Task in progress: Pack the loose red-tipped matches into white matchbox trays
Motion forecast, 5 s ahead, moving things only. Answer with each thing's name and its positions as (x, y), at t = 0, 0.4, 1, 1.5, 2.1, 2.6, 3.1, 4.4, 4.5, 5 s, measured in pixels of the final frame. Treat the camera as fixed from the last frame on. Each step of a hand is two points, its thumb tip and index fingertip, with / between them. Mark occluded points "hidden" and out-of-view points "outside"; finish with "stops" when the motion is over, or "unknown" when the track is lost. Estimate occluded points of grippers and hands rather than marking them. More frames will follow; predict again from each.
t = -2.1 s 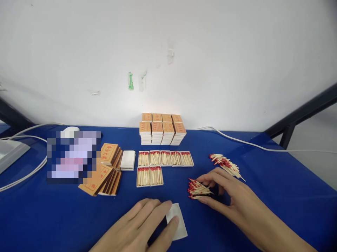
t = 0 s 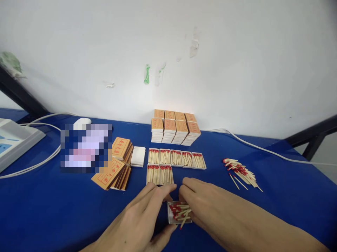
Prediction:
white matchbox tray: (179, 213) (178, 213) (179, 210) (177, 212) (176, 214) (176, 215) (171, 208) (171, 211) (171, 211) (169, 208)
large bunch of red-tipped matches: (181, 212) (180, 211) (180, 211) (177, 211) (176, 214) (177, 216) (173, 207) (171, 211) (171, 211) (170, 207)
left hand: (166, 215)/(179, 191) (168, 218)/(178, 195) (168, 216)/(170, 216) (169, 215)/(174, 220) (175, 224)/(180, 216) (172, 226)/(183, 218) (172, 214)/(185, 207) (164, 211)/(174, 194) (165, 212)/(173, 194) (164, 211)/(170, 195)
right hand: (183, 224)/(179, 225) (180, 214)/(178, 217) (184, 212)/(185, 216) (180, 214)/(184, 217) (179, 215)/(185, 219) (180, 212)/(185, 217) (179, 239)/(188, 233) (176, 206)/(171, 213) (177, 206)/(171, 212) (188, 199)/(174, 196)

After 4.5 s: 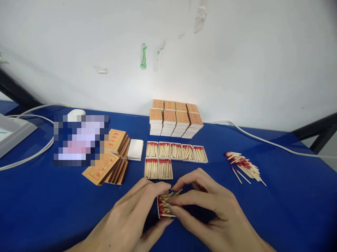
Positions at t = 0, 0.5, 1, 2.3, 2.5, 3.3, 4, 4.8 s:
white matchbox tray: (168, 206) (167, 203) (168, 203) (170, 207) (170, 214) (171, 214) (172, 214) (173, 208)
large bunch of red-tipped matches: (168, 206) (168, 202) (169, 202) (170, 207) (170, 214) (171, 214) (172, 214) (173, 208)
left hand: (163, 207)/(172, 189) (162, 206)/(168, 191) (163, 205)/(168, 191) (159, 213)/(172, 193) (163, 220)/(174, 191) (167, 220)/(177, 193) (167, 218)/(180, 197) (157, 211)/(182, 192)
right hand: (176, 202)/(169, 208) (187, 194)/(172, 191) (186, 187)/(176, 192) (173, 223)/(179, 209) (170, 223)/(180, 217) (177, 209)/(180, 212) (173, 214)/(174, 209) (170, 225)/(173, 203)

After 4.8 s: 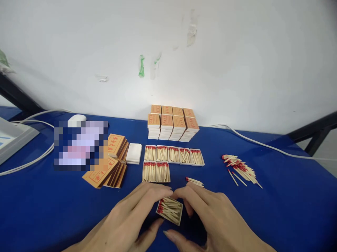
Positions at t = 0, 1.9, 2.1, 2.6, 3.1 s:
small bunch of red-tipped matches: (195, 182) (194, 186) (193, 189) (189, 194) (175, 204)
right hand: (167, 228)/(170, 206) (194, 182)/(196, 190) (196, 186)/(195, 197) (192, 189)/(189, 201) (184, 201)/(179, 211)

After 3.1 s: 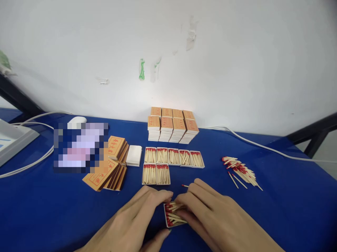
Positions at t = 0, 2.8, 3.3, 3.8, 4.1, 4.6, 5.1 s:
right hand: (185, 203)/(180, 214) (204, 162)/(200, 164) (201, 159)/(198, 162) (203, 161)/(202, 162) (185, 207)/(184, 198) (181, 219)/(175, 212) (181, 221)/(176, 211)

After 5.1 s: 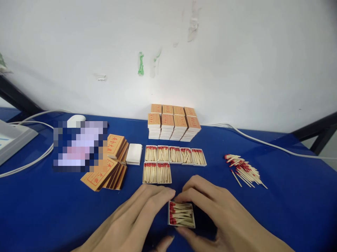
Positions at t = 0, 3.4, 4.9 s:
white matchbox tray: (182, 214) (175, 238) hidden
large bunch of red-tipped matches: (182, 214) (175, 238) hidden
left hand: (163, 224)/(174, 193) (161, 239)/(172, 231) unknown
right hand: (183, 220)/(177, 210) (191, 189)/(190, 198) (191, 190)/(188, 196)

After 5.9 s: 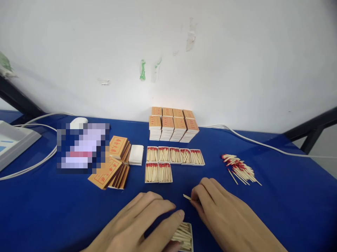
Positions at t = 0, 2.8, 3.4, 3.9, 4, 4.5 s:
white matchbox tray: (181, 237) (184, 234) (184, 183) (180, 175) stops
large bunch of red-tipped matches: (182, 237) (184, 234) (184, 183) (180, 175) stops
left hand: (198, 241)/(199, 213) (158, 224)/(172, 224) (154, 211)/(159, 228) (150, 210)/(159, 208) stops
right hand: (198, 193)/(192, 204) (182, 249)/(180, 204) (184, 192)/(182, 174) (183, 183)/(180, 165) (183, 183)/(181, 163) (183, 182)/(180, 161)

